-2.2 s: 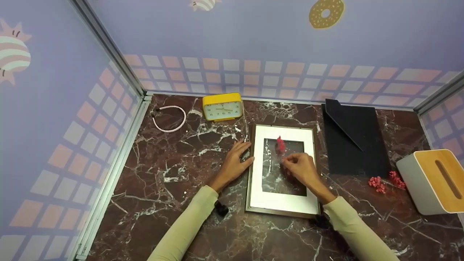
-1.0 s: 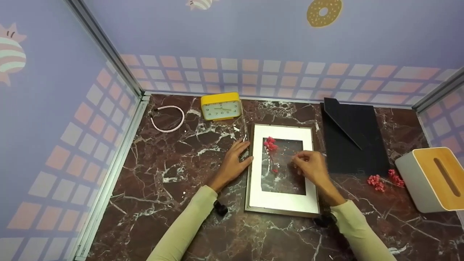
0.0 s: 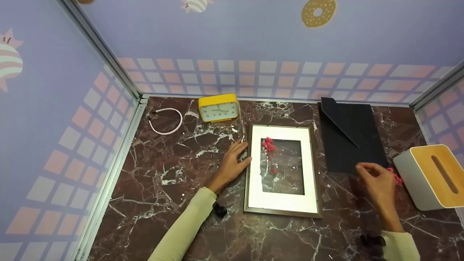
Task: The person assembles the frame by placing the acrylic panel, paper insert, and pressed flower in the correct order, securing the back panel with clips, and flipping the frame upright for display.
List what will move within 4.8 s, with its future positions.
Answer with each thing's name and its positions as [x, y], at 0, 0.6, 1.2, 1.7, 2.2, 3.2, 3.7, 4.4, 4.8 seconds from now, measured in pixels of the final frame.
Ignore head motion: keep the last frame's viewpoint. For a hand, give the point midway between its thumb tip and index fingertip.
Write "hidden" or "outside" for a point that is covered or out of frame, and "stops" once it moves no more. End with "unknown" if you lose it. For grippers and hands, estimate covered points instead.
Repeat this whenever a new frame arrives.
red dried flower sprig: [396, 176] [396, 176] [396, 176] [396, 176] [390, 176] [373, 158] [345, 150] [320, 142] [307, 141]
right hand: [355, 162] [389, 175] [393, 186] [394, 190] [398, 191] [379, 171] [353, 161] [320, 155] [308, 155]

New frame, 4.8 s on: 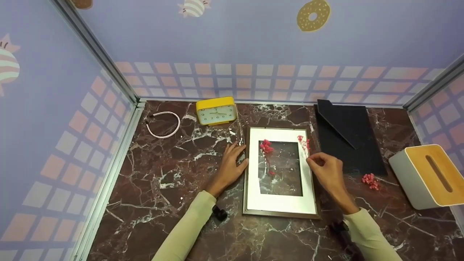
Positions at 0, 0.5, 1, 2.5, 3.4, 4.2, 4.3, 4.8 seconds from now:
red dried flower sprig: [304, 143] [289, 146] [279, 148] stops
right hand: [305, 156] [291, 159] [280, 160] [302, 155] [349, 158] [376, 174] [377, 176] [377, 184]

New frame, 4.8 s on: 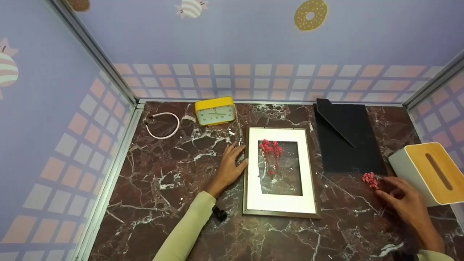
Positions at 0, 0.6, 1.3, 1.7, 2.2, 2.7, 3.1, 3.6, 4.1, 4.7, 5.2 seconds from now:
red dried flower sprig: [370, 180] [370, 180] [369, 180] [367, 174] [357, 165] [343, 158] [329, 154] [316, 151] [305, 151] [293, 151] [291, 151]
right hand: [377, 183] [380, 184] [379, 185] [376, 179] [363, 173] [346, 166] [332, 163] [317, 161] [304, 160] [294, 160] [290, 160]

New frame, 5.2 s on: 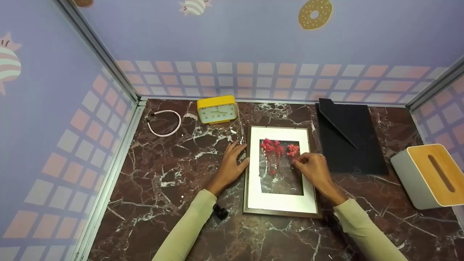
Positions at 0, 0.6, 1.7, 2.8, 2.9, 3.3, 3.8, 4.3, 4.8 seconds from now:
right hand: [292, 160] [303, 154] [359, 154] [375, 167] [374, 167] [369, 167] [366, 171] [368, 172] [374, 168]

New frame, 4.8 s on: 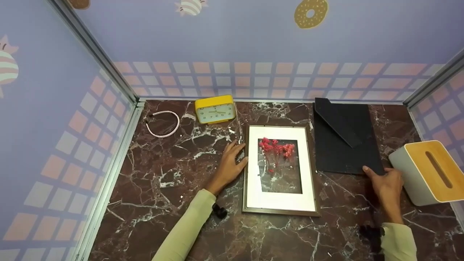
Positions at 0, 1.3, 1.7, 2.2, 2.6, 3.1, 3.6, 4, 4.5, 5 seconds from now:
black frame back panel with stand: [346, 138] [345, 129] [323, 135] [302, 140] [287, 152] [279, 170] [278, 177] [279, 182] [280, 178] [279, 156]
left hand: [244, 147] [236, 139] [228, 137] [224, 137] [224, 135] [230, 139] [232, 143] [237, 149] [237, 149] [231, 142]
right hand: [373, 165] [382, 157] [366, 151] [350, 144] [336, 142] [324, 146] [320, 147] [317, 147] [322, 142] [333, 140]

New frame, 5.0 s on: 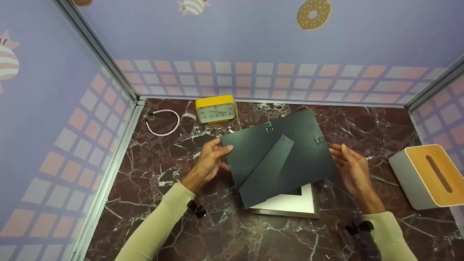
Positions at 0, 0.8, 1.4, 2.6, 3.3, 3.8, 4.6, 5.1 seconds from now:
black frame back panel with stand: [278, 157] [285, 144] [287, 141] [287, 164] [282, 167] stops
left hand: [230, 142] [238, 144] [245, 150] [250, 159] stops
right hand: [334, 142] [323, 150] [314, 152] [314, 160] [309, 160] stops

